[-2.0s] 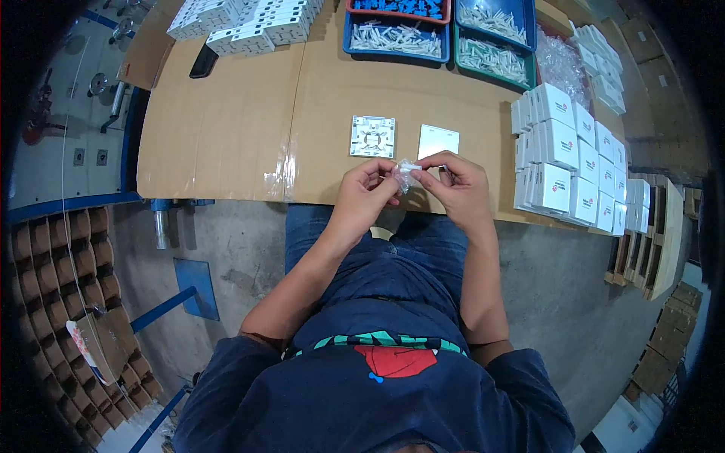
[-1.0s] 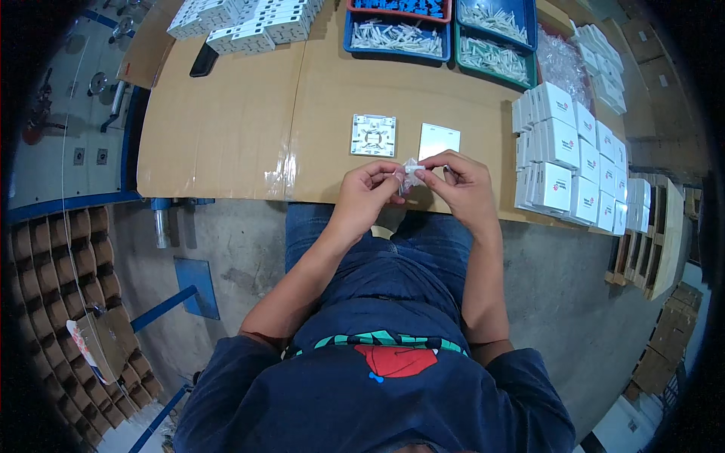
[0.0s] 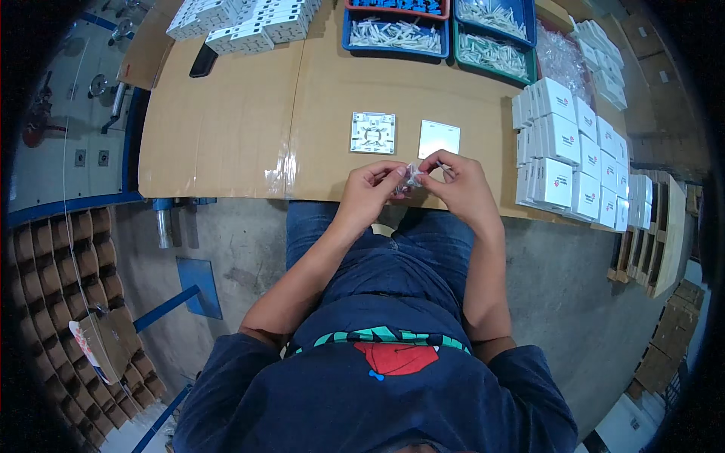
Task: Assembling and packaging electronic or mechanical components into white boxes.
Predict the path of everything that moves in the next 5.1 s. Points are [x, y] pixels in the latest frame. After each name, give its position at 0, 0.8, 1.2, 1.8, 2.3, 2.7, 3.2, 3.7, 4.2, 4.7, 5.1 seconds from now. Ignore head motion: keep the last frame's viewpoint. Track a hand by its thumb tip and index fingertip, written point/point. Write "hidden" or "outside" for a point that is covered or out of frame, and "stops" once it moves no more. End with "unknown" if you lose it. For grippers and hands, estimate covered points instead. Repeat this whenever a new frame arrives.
small clear plastic bag of parts: [410, 178] [403, 177] [408, 182] [409, 177] [406, 172] [409, 174] [397, 180] [404, 184] [400, 176] [398, 169] [401, 169]
thin translucent plastic sleeve: hidden hidden hidden [447, 155] [435, 151] [415, 162] hidden hidden hidden hidden hidden
left hand: [405, 174]/[409, 171] [396, 171]/[403, 164] [399, 176]/[405, 169] [404, 177]/[403, 174] [402, 170]/[404, 162] [402, 171]/[405, 163] [396, 170]/[399, 160] [400, 174]/[406, 172] [398, 174]/[395, 168] [396, 167]/[395, 154] [392, 164]/[398, 154]
right hand: [422, 179]/[422, 172] [420, 176]/[412, 160] [421, 175]/[419, 157] [445, 154]/[439, 148] [446, 143]/[446, 132] [424, 155]/[430, 147] [410, 174]/[412, 169] [423, 184]/[423, 181] [419, 178]/[416, 167] [413, 172]/[412, 164] [412, 169]/[413, 163]

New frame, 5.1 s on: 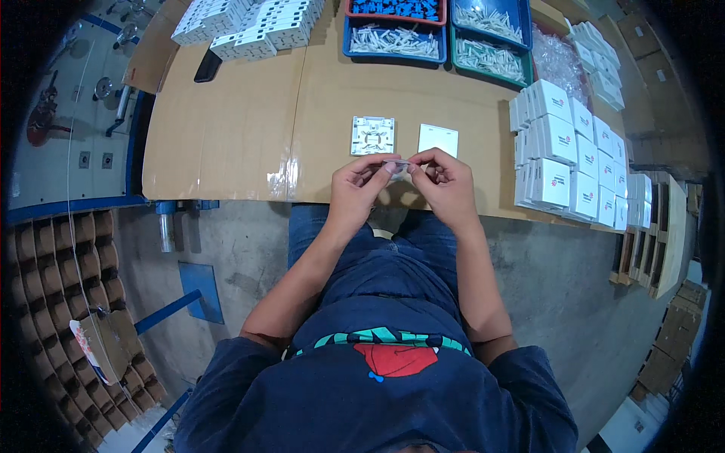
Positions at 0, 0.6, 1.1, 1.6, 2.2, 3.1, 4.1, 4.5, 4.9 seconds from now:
left hand: [391, 166]/[396, 156] [386, 163]/[393, 155] [386, 164]/[390, 155] [387, 165]/[394, 157] [389, 167]/[396, 160] [391, 170]/[392, 163] [388, 168]/[390, 163] [374, 162]/[391, 168] [372, 170]/[378, 163]
right hand: [411, 171]/[411, 165] [411, 168]/[411, 163] [410, 168]/[411, 165] [409, 168]/[410, 164] [407, 169]/[410, 167] [404, 171]/[407, 170] [404, 171]/[403, 167] [409, 170]/[405, 166] [392, 172]/[392, 163]

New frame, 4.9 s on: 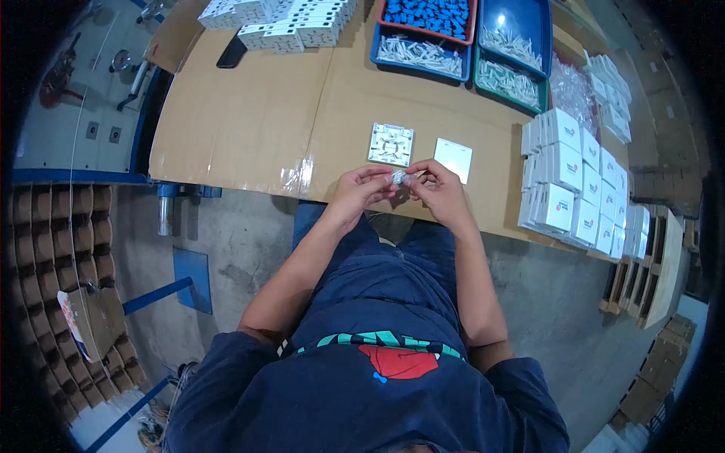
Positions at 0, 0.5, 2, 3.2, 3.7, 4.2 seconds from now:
small clear plastic bag of parts: [400, 179] [390, 147] [392, 159] [392, 153] stops
left hand: [386, 177]/[392, 171] [381, 149]/[383, 140] [385, 164]/[383, 154] [383, 155]/[380, 140] [382, 154]/[381, 142] [384, 155]/[386, 149]
right hand: [406, 182]/[407, 173] [399, 151]/[403, 143] [400, 161]/[402, 155] [406, 160]/[405, 153] [403, 156]/[405, 151] [409, 156]/[411, 155]

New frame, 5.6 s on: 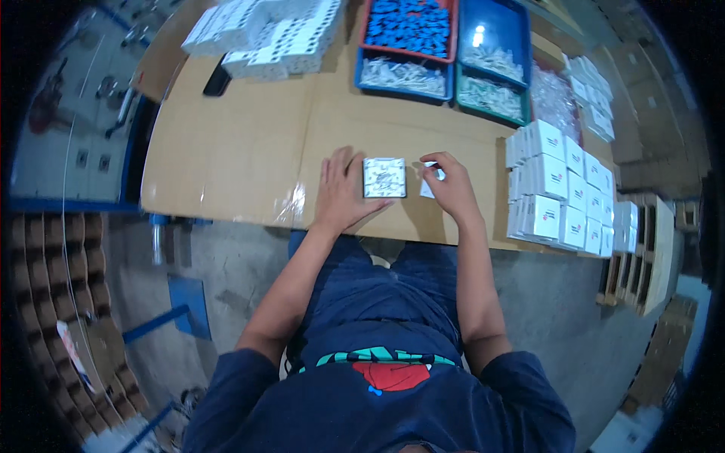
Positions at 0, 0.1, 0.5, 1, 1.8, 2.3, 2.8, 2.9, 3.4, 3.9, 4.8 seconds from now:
small blue plastic connector: hidden hidden hidden hidden [445, 46] [478, 113] [457, 146] [450, 151] [374, 161] [368, 164] [364, 165]
right hand: [423, 169]/[424, 160] [426, 158]/[426, 150] [434, 96]/[435, 88] [435, 56]/[440, 45] [445, 60]/[450, 53] [466, 123]/[475, 118] [452, 150]/[459, 134] [443, 154]/[450, 137] [382, 170]/[382, 153] [378, 174]/[376, 157] [375, 185]/[376, 162]

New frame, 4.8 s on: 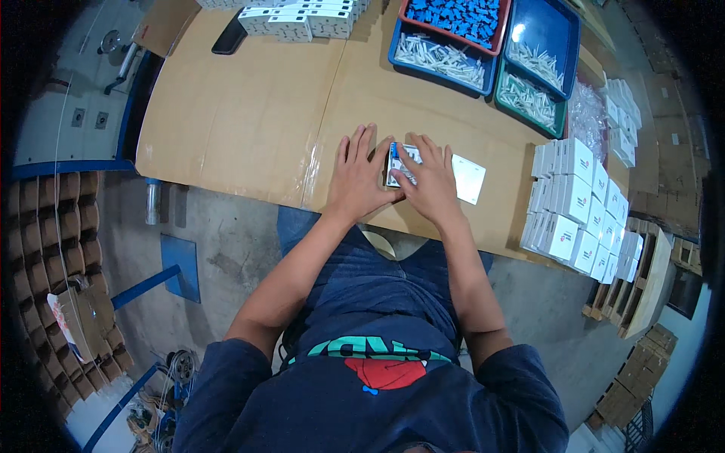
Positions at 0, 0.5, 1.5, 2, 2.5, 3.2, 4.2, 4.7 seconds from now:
white square plastic box base: [404, 165] [404, 165] [406, 170] [408, 175] [395, 174] [404, 179] stops
white square lid with logo: [467, 179] [465, 178] [481, 187] [470, 179] [419, 185] hidden [414, 186] [419, 185]
left hand: [404, 188]/[389, 137] [408, 190]/[384, 135] [379, 147]/[414, 147] [385, 154]/[415, 148] [384, 153]/[418, 159] [392, 158]/[421, 167] [393, 158]/[421, 166] [419, 187]/[421, 169]
right hand: [397, 172]/[402, 146] [449, 176]/[471, 160] [488, 181]/[481, 166] [500, 175]/[471, 150] [410, 203]/[429, 152] unknown

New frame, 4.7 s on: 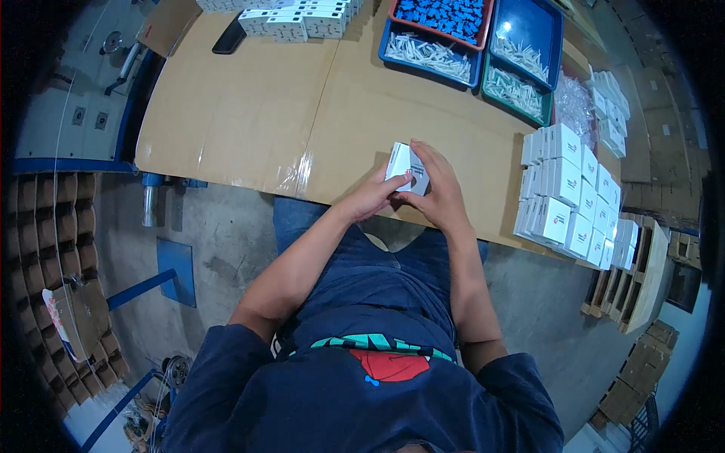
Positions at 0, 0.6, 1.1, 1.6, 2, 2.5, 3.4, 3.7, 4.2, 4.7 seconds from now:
left hand: [410, 175]/[412, 160] [387, 153]/[415, 162] [388, 152]/[416, 166] [390, 153]/[416, 168] [389, 152]/[416, 167] [405, 172]/[410, 165] [395, 179]/[398, 163] [401, 184]/[402, 164] [397, 181]/[398, 165] [398, 178]/[400, 164]

